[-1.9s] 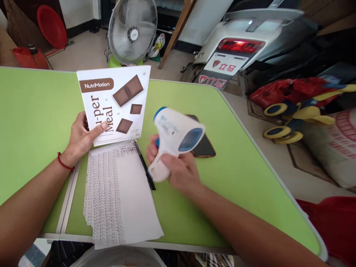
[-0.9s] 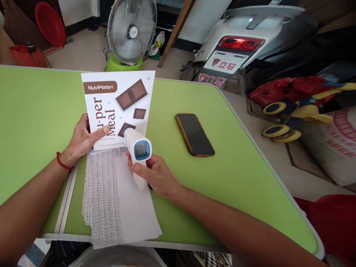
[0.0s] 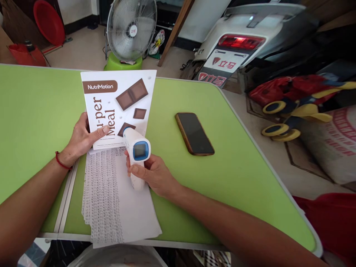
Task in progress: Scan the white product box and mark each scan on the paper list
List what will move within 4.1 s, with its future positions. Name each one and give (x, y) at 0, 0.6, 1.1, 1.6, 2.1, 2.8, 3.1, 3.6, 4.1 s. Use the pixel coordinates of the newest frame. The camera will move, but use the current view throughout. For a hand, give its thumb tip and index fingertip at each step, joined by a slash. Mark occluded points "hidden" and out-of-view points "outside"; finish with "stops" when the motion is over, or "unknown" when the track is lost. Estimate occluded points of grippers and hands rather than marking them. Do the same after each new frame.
white NutriMotion product box: (118, 108) (118, 108) (109, 98) (112, 92) stops
white and blue handheld scanner gun: (137, 154) (143, 149) (159, 131) (165, 135) stops
black pen: (142, 164) (142, 164) (142, 164) (151, 160) (177, 164) (165, 159) stops
left hand: (111, 128)/(101, 118) (111, 129)/(99, 115) (106, 122)/(96, 108) (128, 161)/(129, 149) (126, 169)/(131, 147) stops
right hand: (129, 167)/(126, 160) (133, 160)/(134, 152) (156, 139)/(162, 134) (144, 152)/(137, 145) (154, 149)/(144, 151) (140, 155)/(140, 158) stops

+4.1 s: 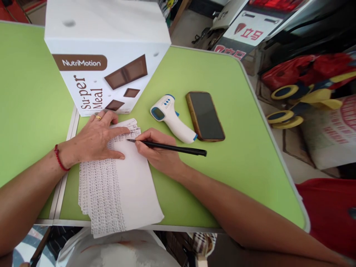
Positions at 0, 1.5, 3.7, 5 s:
white NutriMotion product box: (106, 59) (106, 59) (101, 59) (111, 77)
white and blue handheld scanner gun: (171, 118) (171, 118) (166, 112) (139, 126)
black pen: (168, 147) (171, 145) (144, 177) (144, 177)
left hand: (122, 155)/(129, 132) (123, 156)/(129, 132) (106, 104)/(93, 83) (101, 105)/(89, 92)
right hand: (137, 142)/(139, 146) (140, 141)/(141, 145) (161, 122)/(171, 108) (137, 148)/(131, 149)

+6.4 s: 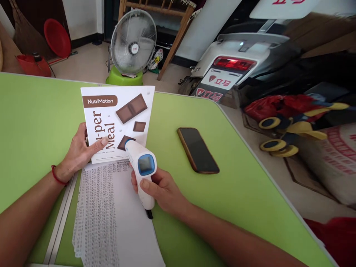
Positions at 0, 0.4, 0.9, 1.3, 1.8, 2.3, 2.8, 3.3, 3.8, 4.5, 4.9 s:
white NutriMotion product box: (117, 124) (118, 123) (108, 109) (111, 106) stops
white and blue handheld scanner gun: (142, 169) (145, 171) (158, 143) (161, 146) (164, 152) stops
black pen: (149, 212) (149, 212) (149, 212) (149, 212) (152, 186) (183, 186) (178, 174) (175, 182) stops
left hand: (108, 139)/(98, 129) (109, 138)/(98, 128) (104, 134)/(92, 112) (96, 132)/(77, 104) (132, 185)/(134, 166) (130, 182)/(133, 162) (130, 184)/(134, 164) stops
right hand: (140, 181)/(135, 178) (140, 182)/(139, 182) (153, 154)/(157, 147) (156, 152)/(163, 146) (145, 173)/(139, 167) (154, 168)/(151, 163) (143, 173)/(146, 172) (143, 175)/(145, 179) stops

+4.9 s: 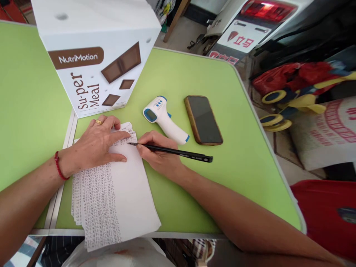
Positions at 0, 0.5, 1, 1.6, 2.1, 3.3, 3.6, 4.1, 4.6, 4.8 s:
white NutriMotion product box: (97, 54) (97, 54) (97, 54) (97, 54) (97, 54) (100, 55) (100, 55) (117, 83) stops
white and blue handheld scanner gun: (164, 119) (164, 119) (164, 119) (164, 119) (164, 119) (155, 117) (162, 130) (144, 138) (141, 139) (141, 139)
black pen: (171, 151) (172, 150) (172, 151) (174, 150) (177, 152) (153, 177) stops
right hand: (139, 146)/(141, 150) (140, 145)/(142, 149) (140, 146)/(143, 150) (141, 145)/(142, 149) (143, 143)/(146, 148) (155, 128)/(159, 119) (153, 151)/(144, 138) (142, 151)/(131, 145) (139, 154)/(127, 149) (139, 154)/(128, 151)

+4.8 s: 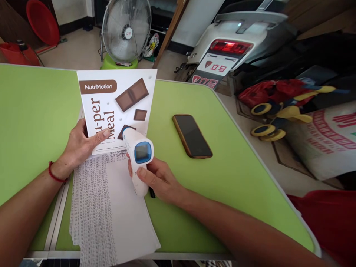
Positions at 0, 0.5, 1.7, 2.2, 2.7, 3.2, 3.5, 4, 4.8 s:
white NutriMotion product box: (117, 110) (117, 110) (115, 108) (95, 94) (99, 93) stops
white and blue handheld scanner gun: (139, 157) (139, 156) (143, 154) (160, 128) (162, 132) stops
black pen: (151, 191) (151, 191) (151, 191) (151, 191) (151, 191) (159, 148) (185, 157) (172, 160) (172, 162)
left hand: (111, 131)/(101, 123) (111, 130)/(101, 124) (109, 129)/(98, 119) (92, 117)/(82, 104) unknown
right hand: (137, 170)/(129, 167) (138, 170)/(129, 168) (144, 165)/(137, 162) (155, 135)/(161, 125) (147, 150)/(151, 145) (154, 145)/(156, 135) (157, 145)/(149, 150) (142, 158)/(145, 160) (142, 159)/(145, 161)

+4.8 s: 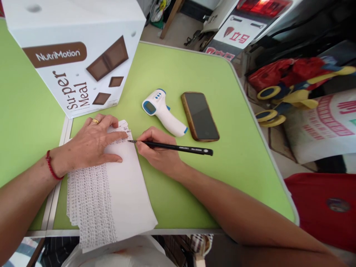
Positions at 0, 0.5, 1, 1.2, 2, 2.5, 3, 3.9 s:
black pen: (171, 147) (172, 145) (174, 145) (175, 144) (176, 143) (176, 143) (175, 143) (151, 144)
right hand: (138, 144)/(140, 146) (139, 142)/(142, 145) (139, 142)/(143, 146) (140, 142)/(144, 145) (142, 140)/(146, 144) (142, 140)/(145, 144) (142, 141)/(146, 145) (148, 131)/(134, 125)

